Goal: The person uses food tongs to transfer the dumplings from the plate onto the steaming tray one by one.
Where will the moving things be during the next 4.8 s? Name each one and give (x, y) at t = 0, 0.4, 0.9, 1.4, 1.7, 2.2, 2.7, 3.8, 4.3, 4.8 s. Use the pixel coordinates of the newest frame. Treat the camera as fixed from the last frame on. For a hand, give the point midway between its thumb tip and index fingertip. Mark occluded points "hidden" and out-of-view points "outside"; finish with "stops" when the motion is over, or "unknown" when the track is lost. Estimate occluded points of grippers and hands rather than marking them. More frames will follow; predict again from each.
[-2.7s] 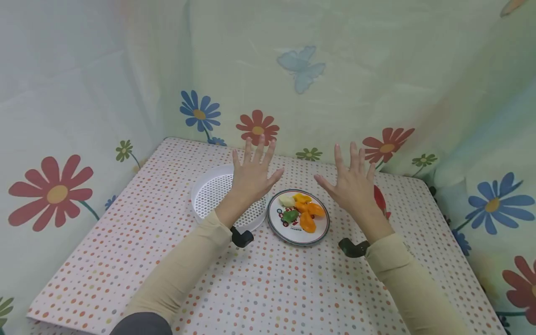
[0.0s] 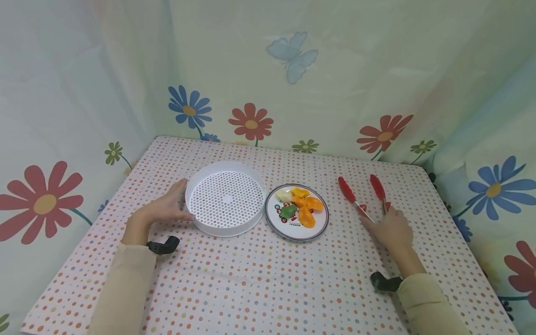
red-tipped metal food tongs: (374, 207) (374, 207) (373, 205) (364, 221) (356, 230) (348, 231) (346, 229) (349, 229) (329, 216) (287, 200)
orange dumpling: (307, 218) (307, 218) (307, 218) (307, 218) (307, 218) (305, 215) (303, 213) (305, 208) (286, 196) (251, 186)
right hand: (388, 217) (390, 212) (392, 214) (383, 230) (376, 239) (367, 240) (366, 239) (369, 237) (349, 223) (311, 206)

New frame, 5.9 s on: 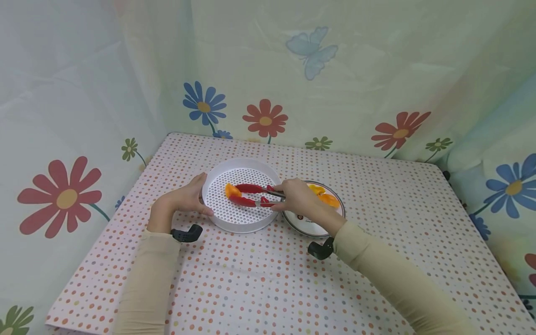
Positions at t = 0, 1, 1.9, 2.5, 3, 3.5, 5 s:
red-tipped metal food tongs: (265, 195) (289, 193) (347, 214) (343, 208) (348, 209) (331, 198) (282, 191)
green dumpling: (303, 209) (303, 209) (303, 209) (303, 209) (310, 205) (292, 189) (246, 191)
right hand: (284, 199) (309, 198) (369, 219) (367, 214) (372, 216) (358, 208) (294, 196)

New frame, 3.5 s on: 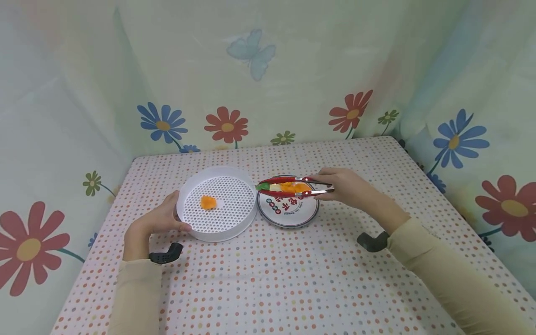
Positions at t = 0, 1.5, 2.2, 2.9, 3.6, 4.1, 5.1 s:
red-tipped metal food tongs: (300, 187) (255, 190) (258, 187) (327, 186) (334, 186) (336, 189) (269, 186)
green dumpling: (263, 187) (220, 198) stops
orange dumpling: (302, 188) (302, 188) (302, 188) (302, 188) (302, 188) (304, 191) (238, 192)
right hand: (325, 191) (267, 193) (280, 188) (349, 186) (356, 189) (357, 191) (290, 188)

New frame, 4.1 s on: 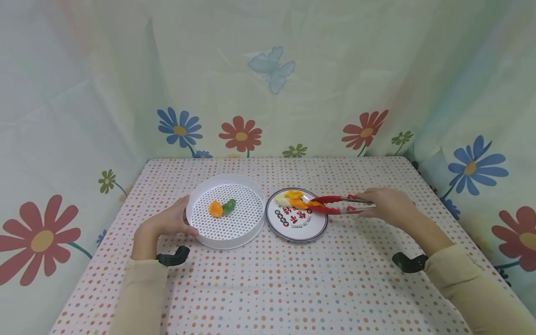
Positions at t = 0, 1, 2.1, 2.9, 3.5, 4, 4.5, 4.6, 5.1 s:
red-tipped metal food tongs: (347, 204) (280, 196) (266, 196) (320, 193) (337, 205) (336, 207) (336, 208) (336, 208) (334, 199)
orange dumpling: (313, 204) (248, 200) (242, 201) stops
orange dumpling: (298, 203) (298, 203) (298, 203) (298, 203) (298, 203) (298, 203) (297, 202) (297, 202) (292, 193)
right hand: (369, 208) (300, 199) (285, 198) (341, 197) (359, 210) (358, 212) (358, 212) (358, 212) (357, 203)

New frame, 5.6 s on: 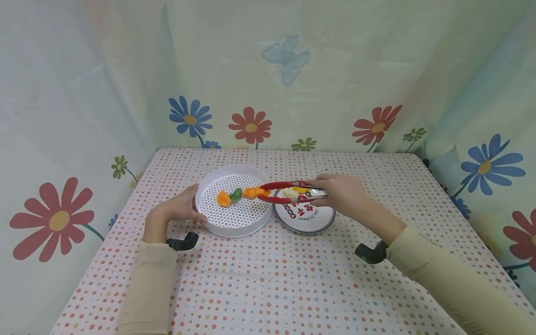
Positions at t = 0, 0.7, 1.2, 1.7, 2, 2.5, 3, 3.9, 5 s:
red-tipped metal food tongs: (299, 192) (268, 200) (268, 199) (301, 191) (336, 192) (340, 191) (339, 192) (299, 191) (277, 191)
orange dumpling: (262, 193) (233, 208) stops
yellow dumpling: (301, 190) (301, 190) (301, 190) (301, 190) (301, 190) (301, 190) (302, 187) (260, 193) (246, 200)
right hand: (321, 196) (287, 202) (289, 202) (323, 194) (356, 195) (362, 193) (360, 195) (318, 193) (296, 192)

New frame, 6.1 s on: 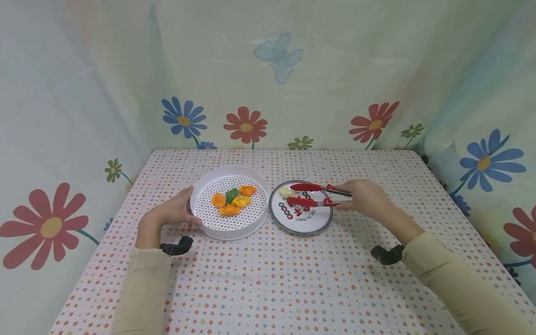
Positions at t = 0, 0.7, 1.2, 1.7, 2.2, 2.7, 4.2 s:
red-tipped metal food tongs: (327, 195) (326, 195) (335, 190) (335, 190) (328, 194) (329, 193) (290, 193)
white dumpling: (286, 192) (287, 190) (292, 188) (292, 188) (294, 192) (294, 191) (241, 212)
right hand: (348, 198) (346, 199) (356, 194) (357, 195) (350, 198) (351, 197) (310, 196)

